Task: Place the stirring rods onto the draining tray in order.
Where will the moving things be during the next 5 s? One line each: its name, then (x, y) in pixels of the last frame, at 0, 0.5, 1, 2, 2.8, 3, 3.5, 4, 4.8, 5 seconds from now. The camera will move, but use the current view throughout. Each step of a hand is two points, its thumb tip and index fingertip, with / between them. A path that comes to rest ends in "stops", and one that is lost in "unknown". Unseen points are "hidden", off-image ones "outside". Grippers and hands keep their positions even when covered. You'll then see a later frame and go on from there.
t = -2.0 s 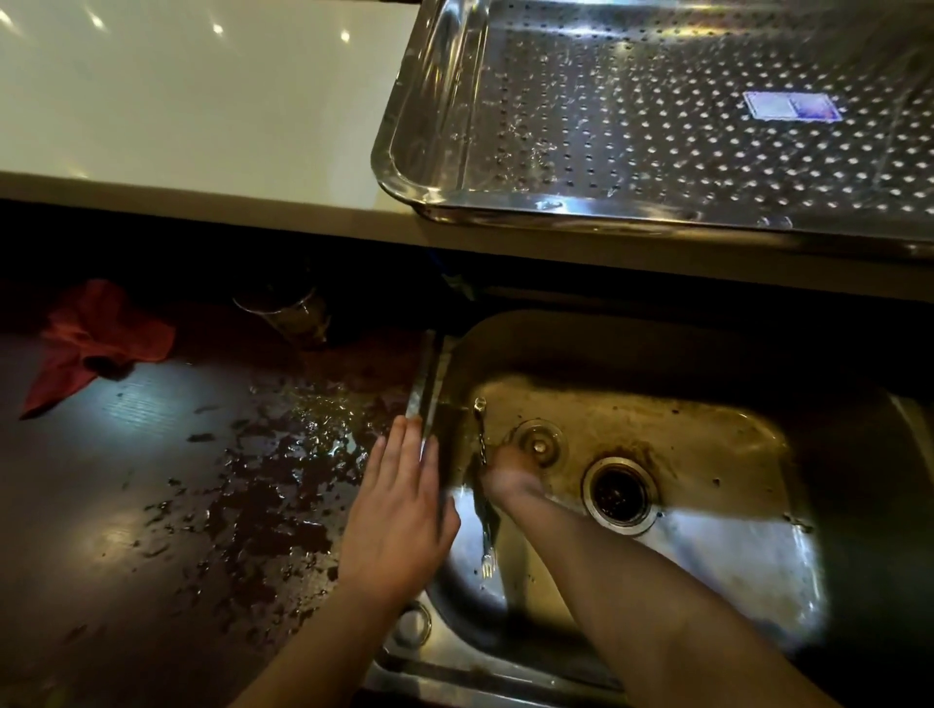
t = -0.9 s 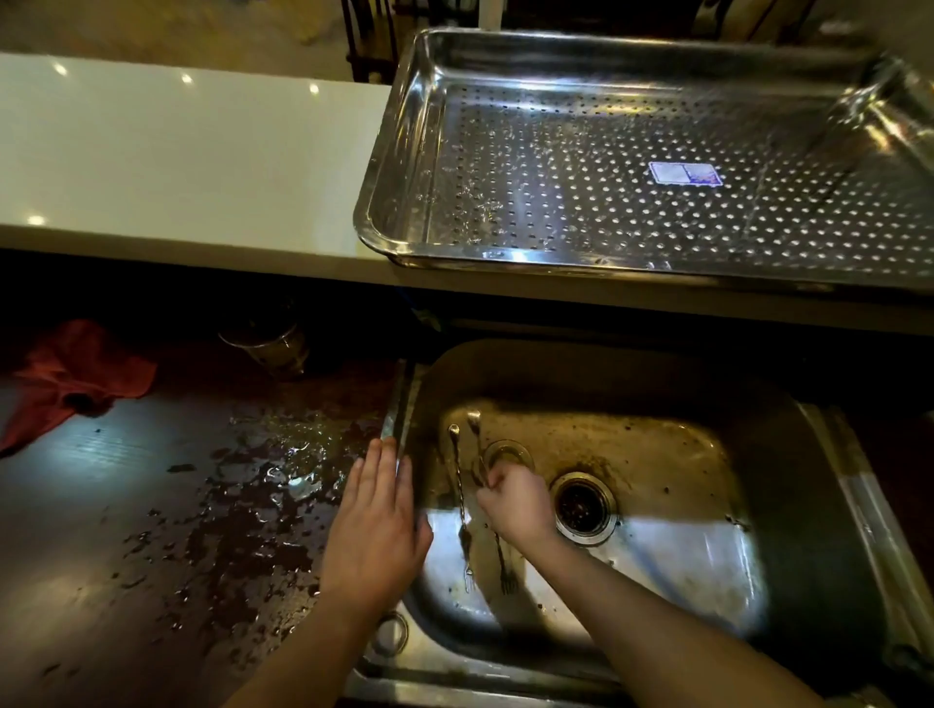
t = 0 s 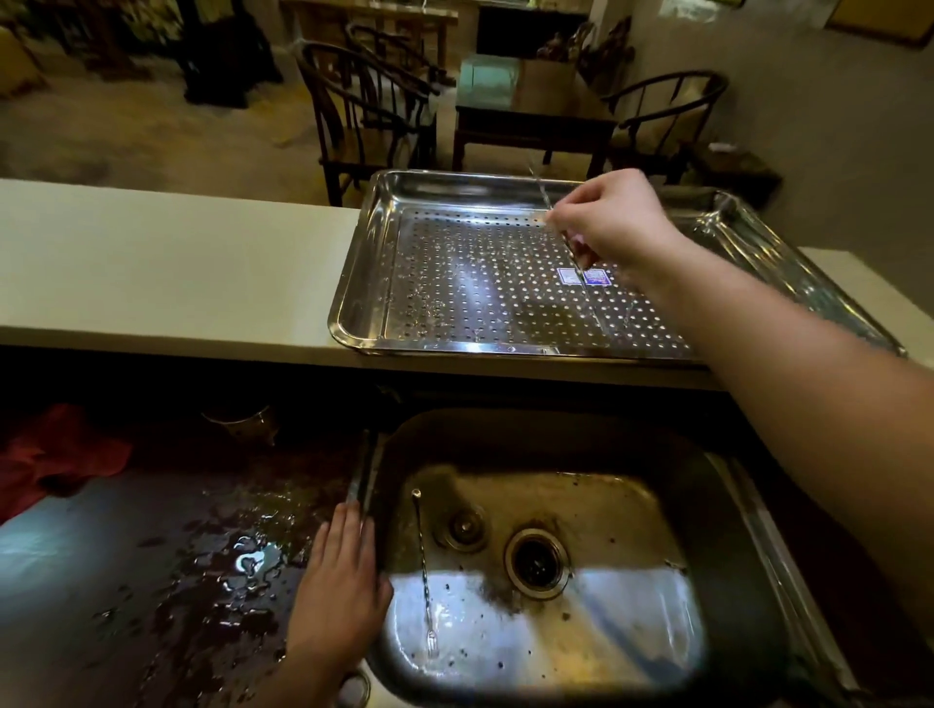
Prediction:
long metal stirring rod with spoon and fork ends: (563, 234) (563, 281) stops
long metal stirring rod with spoon and fork ends: (425, 571) (425, 571) (425, 571) (425, 571) (455, 552) (469, 515) (525, 358) (544, 266) (522, 288) (522, 288)
left hand: (386, 577)/(361, 540) (386, 574)/(364, 527) (390, 568)/(366, 516) (383, 563)/(364, 517) (388, 562)/(368, 514) (392, 564)/(370, 514) (381, 583)/(364, 540) (375, 589)/(363, 569) (390, 556)/(382, 508) (434, 470)/(438, 417)
right hand: (550, 218)/(554, 223) (565, 275)/(566, 274) (490, 298)/(493, 305) (431, 552)/(430, 553) (456, 555)/(451, 549) (472, 525)/(471, 520) (522, 363)/(526, 357) (539, 260)/(544, 257) (578, 275)/(579, 282) (584, 281)/(583, 287)

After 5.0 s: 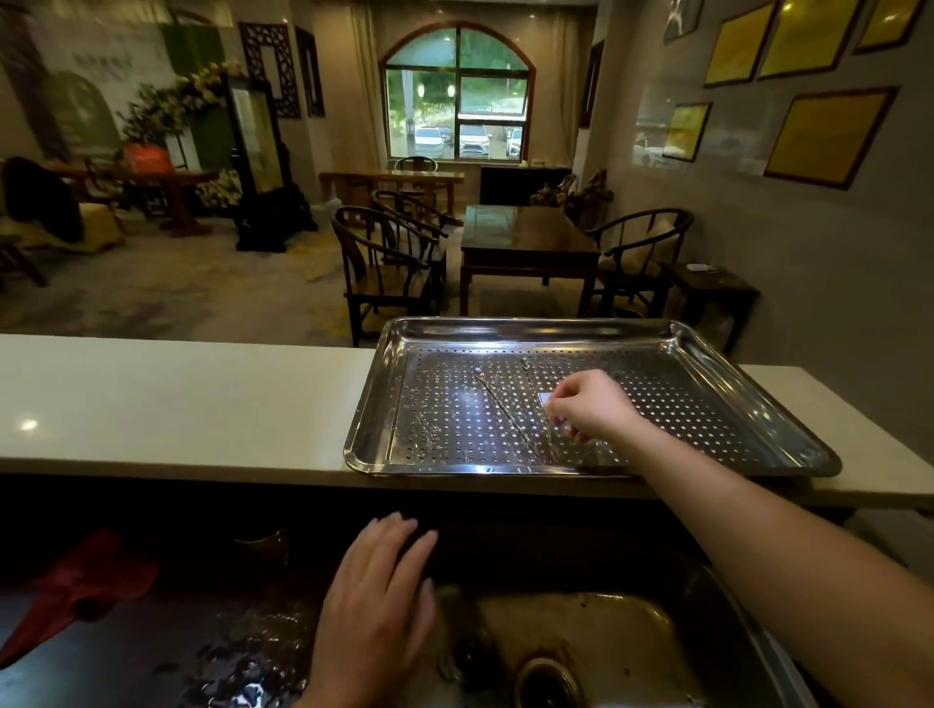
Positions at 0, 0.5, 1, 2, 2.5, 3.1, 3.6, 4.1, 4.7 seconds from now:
thin metal stirring rod: (614, 411) (614, 411) (614, 411) (614, 411) (614, 411) (621, 414) (612, 413) (579, 407) (580, 405)
left hand: (425, 581)/(430, 532) (502, 443)/(480, 452) (525, 419)/(499, 433) (489, 418)/(497, 421) (500, 419)/(491, 426) (501, 421)/(489, 429) (497, 423)/(489, 429) stops
right hand: (553, 408)/(552, 413) (575, 419)/(574, 428) (542, 413)/(563, 417) (557, 426)/(562, 431) (625, 392)/(598, 390) (636, 422)/(629, 417) (619, 413)/(623, 414) (581, 409)/(588, 412) (547, 419)/(555, 425)

